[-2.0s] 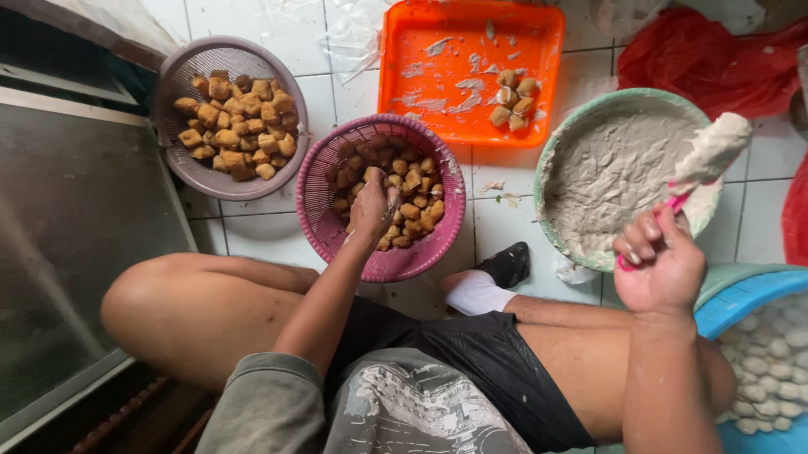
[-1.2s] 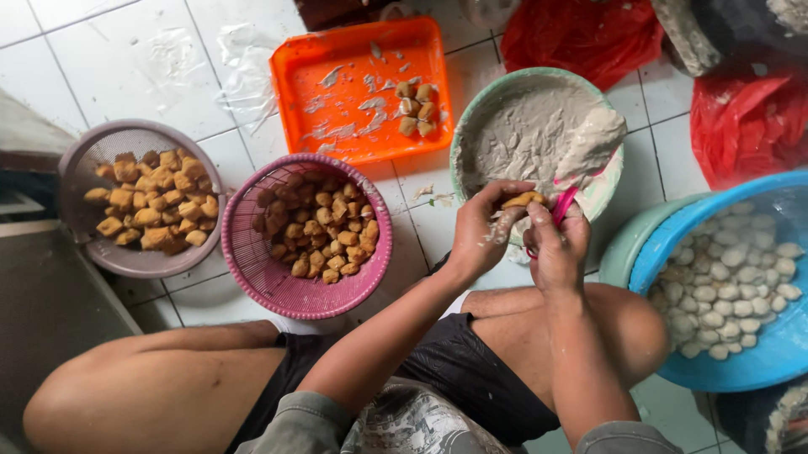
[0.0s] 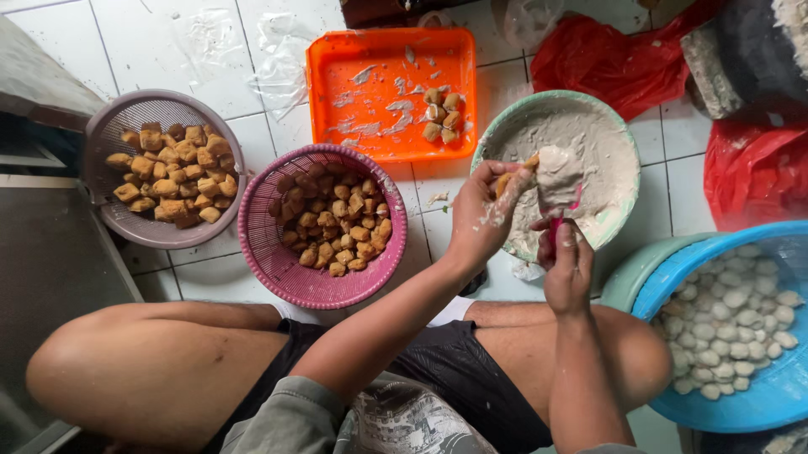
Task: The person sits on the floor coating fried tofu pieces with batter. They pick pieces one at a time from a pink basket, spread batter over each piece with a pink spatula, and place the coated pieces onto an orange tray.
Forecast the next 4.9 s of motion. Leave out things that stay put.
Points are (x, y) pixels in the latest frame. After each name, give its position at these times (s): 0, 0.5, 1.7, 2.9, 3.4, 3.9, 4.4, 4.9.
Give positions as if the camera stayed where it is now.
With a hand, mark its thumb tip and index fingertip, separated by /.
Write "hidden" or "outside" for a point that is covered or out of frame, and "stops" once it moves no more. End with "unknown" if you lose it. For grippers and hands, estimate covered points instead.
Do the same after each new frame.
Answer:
pink spatula: (558, 202) (567, 198) (605, 207) (510, 214) (519, 210) (508, 214) (504, 220) (580, 185)
fried tofu piece: hidden hidden hidden (483, 239) (476, 208) (468, 218) (449, 207) (453, 167)
left hand: (524, 177)/(519, 175) (524, 196)/(519, 143) (357, 239)/(351, 224) (476, 242)/(476, 234) (467, 208)/(471, 214) (474, 232)/(455, 177) (465, 221)/(458, 196) (457, 175)/(460, 180)
right hand: (569, 225)/(538, 231) (566, 217)/(579, 212) (616, 227)/(587, 239) (488, 251)/(492, 245) (517, 234)/(500, 242) (524, 227)/(515, 226) (513, 234)/(523, 233) (583, 206)/(572, 211)

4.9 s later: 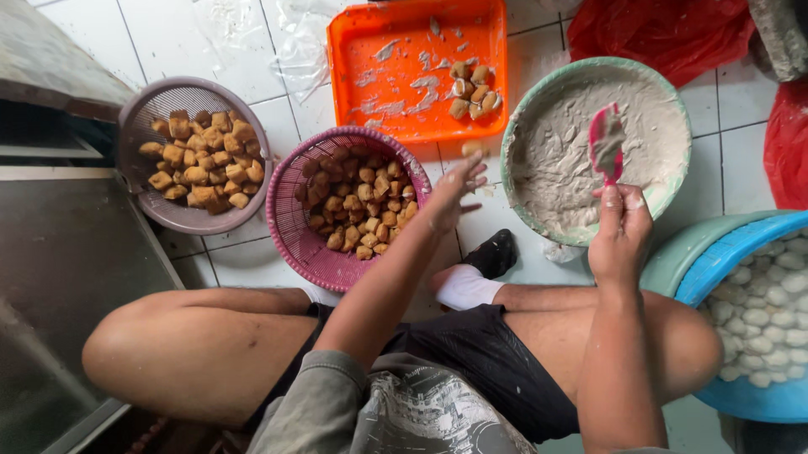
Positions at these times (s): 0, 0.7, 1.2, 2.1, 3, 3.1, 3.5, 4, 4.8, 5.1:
pink spatula: (609, 168) (535, 194) (528, 169) (580, 182) (559, 197) (559, 197) (524, 202) (538, 194) (506, 202) (583, 176)
fried tofu piece: hidden hidden hidden (482, 211) (515, 215) (517, 215) (468, 176) (494, 189) (457, 180) (459, 186)
left hand: (478, 158)/(481, 163) (387, 253)/(367, 220) (385, 246)/(364, 229) (469, 217)/(491, 201) (495, 221)/(490, 223) (502, 220)/(496, 229) (475, 173)/(480, 172) (494, 212)/(486, 160) (455, 189)/(451, 163) (464, 194)/(464, 188)
right hand: (611, 189)/(598, 195) (544, 214)/(540, 203) (529, 181)/(523, 175) (528, 225)/(537, 203) (520, 227)/(520, 222) (528, 226)/(520, 225) (536, 216)/(507, 222) (540, 210)/(542, 199) (516, 223)/(512, 215) (587, 197)/(560, 201)

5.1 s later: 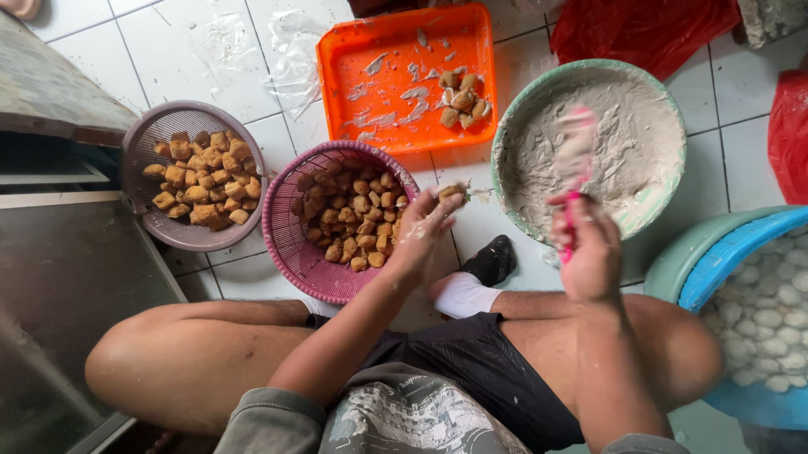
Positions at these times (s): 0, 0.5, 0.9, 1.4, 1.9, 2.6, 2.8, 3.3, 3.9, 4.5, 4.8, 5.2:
pink spatula: (574, 179) (628, 184) (678, 180) (673, 179) (625, 180) (615, 179) (631, 171) (655, 154) (628, 165) (570, 175) (542, 181) (557, 183)
green batter bowl: (588, 153) (588, 153) (588, 153) (588, 153) (588, 153) (588, 153) (588, 153) (589, 151) (542, 180) stops
fried tofu piece: hidden hidden hidden hidden (402, 209) (559, 228) (524, 234) (517, 200) (466, 222) (514, 193) (520, 169) (520, 181)
left hand: (457, 202)/(458, 195) (374, 172)/(372, 163) (371, 238)/(358, 227) (385, 261)/(377, 240) (413, 210)/(395, 198) (548, 215)/(549, 229) (519, 223)/(522, 230) (513, 184)/(526, 188) (463, 209)/(475, 215) (508, 187)/(508, 184) (514, 181)/(502, 158) (512, 202)/(496, 145)
right hand: (581, 200)/(554, 204) (638, 199)/(604, 210) (683, 194)/(656, 199) (682, 186)/(651, 196) (613, 201)/(600, 206) (586, 202)/(583, 205) (624, 182)/(601, 196) (655, 169)/(626, 179) (611, 189)/(599, 195) (540, 208)/(541, 208) (557, 202)/(530, 208) (564, 200)/(559, 192)

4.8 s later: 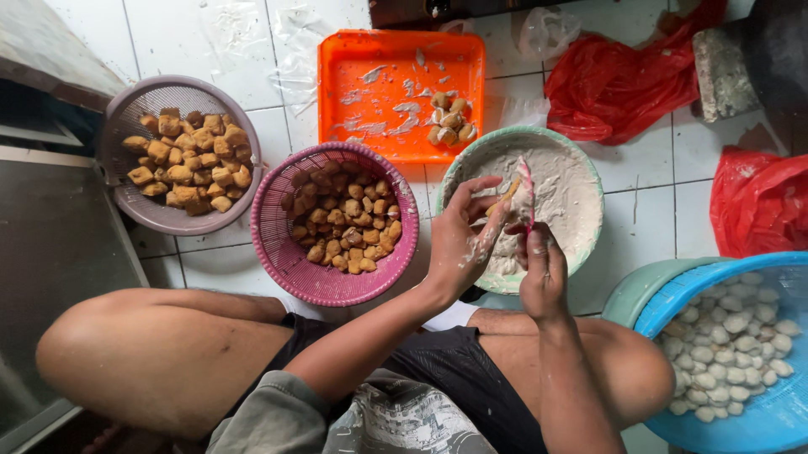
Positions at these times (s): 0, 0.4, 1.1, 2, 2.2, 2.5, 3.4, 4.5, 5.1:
pink spatula: (526, 211) (541, 214) (576, 191) (574, 206) (563, 203) (535, 207) (508, 212) (505, 216) (484, 225)
fried tofu piece: (510, 197) (510, 207) (435, 138) (425, 88) stops
fried tofu piece: hidden hidden hidden hidden hidden hidden (467, 254) (442, 188) (450, 202)
left hand: (506, 207)/(496, 184) (504, 226)/(494, 172) (433, 158)/(421, 147) (374, 228)/(355, 216) (367, 221)/(354, 217) (364, 228)/(352, 229) (463, 252)/(469, 250) (427, 195)/(438, 172) (437, 206)/(458, 182)
right hand: (538, 232)/(512, 234) (547, 230)/(541, 223) (580, 218)/(556, 224) (585, 218)/(553, 225) (567, 219)/(540, 225) (536, 222)/(515, 228) (485, 243)/(485, 247) (511, 238)/(513, 241) (499, 240)/(496, 228)

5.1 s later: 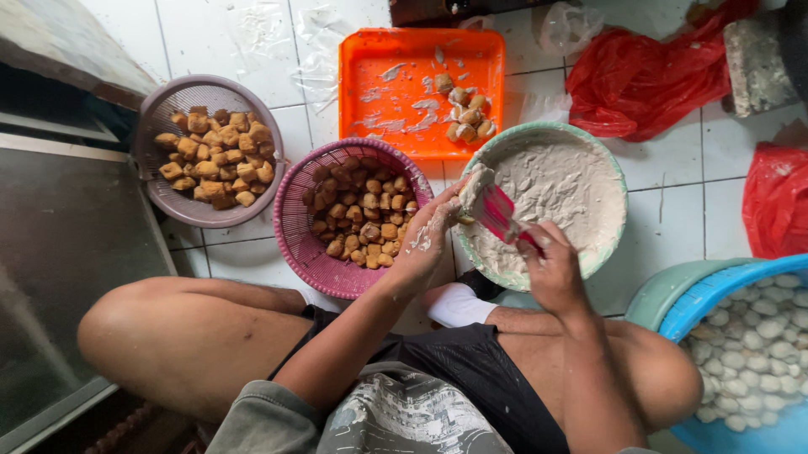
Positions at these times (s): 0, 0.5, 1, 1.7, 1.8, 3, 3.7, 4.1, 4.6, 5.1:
pink spatula: (502, 222) (513, 220) (614, 197) (488, 247) (492, 238) (530, 221) (547, 214) (549, 209) (517, 214) (528, 215)
fried tofu piece: (468, 198) (462, 198) (458, 133) hidden hidden hidden hidden hidden hidden hidden
fried tofu piece: hidden hidden hidden hidden hidden (489, 238) (507, 239) (502, 242) (482, 185) (485, 194)
left hand: (455, 202)/(476, 178) (472, 216)/(472, 188) (461, 145)/(443, 129) (383, 252)/(371, 238) (382, 250)/(371, 238) (477, 234)/(487, 222) (499, 245)/(495, 231) (499, 246)/(506, 237) (488, 201)/(482, 179) (490, 211)/(484, 178)
right hand: (518, 237)/(515, 225) (523, 233)/(529, 218) (603, 216)/(586, 209) (492, 259)/(490, 249) (493, 257)/(484, 251) (494, 247)/(501, 238) (515, 239)/(517, 236) (515, 243)/(520, 233) (519, 235)/(499, 232) (537, 231)/(543, 213)

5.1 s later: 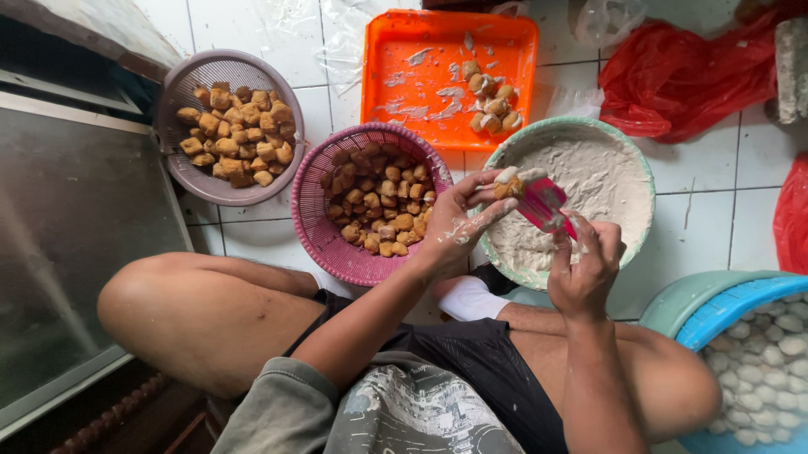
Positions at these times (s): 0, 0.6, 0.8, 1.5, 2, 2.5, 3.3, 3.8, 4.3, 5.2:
pink spatula: (553, 212) (619, 192) (618, 200) (606, 206) (635, 207) (655, 209) (569, 213) (583, 208) (634, 214) (614, 213)
green batter bowl: (566, 203) (566, 203) (566, 203) (567, 204) (632, 193) stops
fried tofu piece: (509, 188) (491, 111) (494, 61) stops
left hand: (513, 206)/(510, 171) (487, 111)/(471, 102) (417, 147)/(409, 136) (500, 265)/(477, 250) (551, 261)/(544, 232) (377, 223)/(354, 194) (367, 229)/(348, 202) (357, 214)/(348, 207) (361, 224)/(351, 219) (363, 218)/(359, 203)
right hand: (561, 230)/(569, 211) (601, 214)/(585, 203) (611, 222)/(585, 215) (592, 235)/(592, 222) (621, 228)/(621, 214) (645, 223)/(641, 212) (569, 230)/(569, 224) (578, 227)/(574, 213) (623, 227)/(619, 224) (607, 221)/(599, 220)

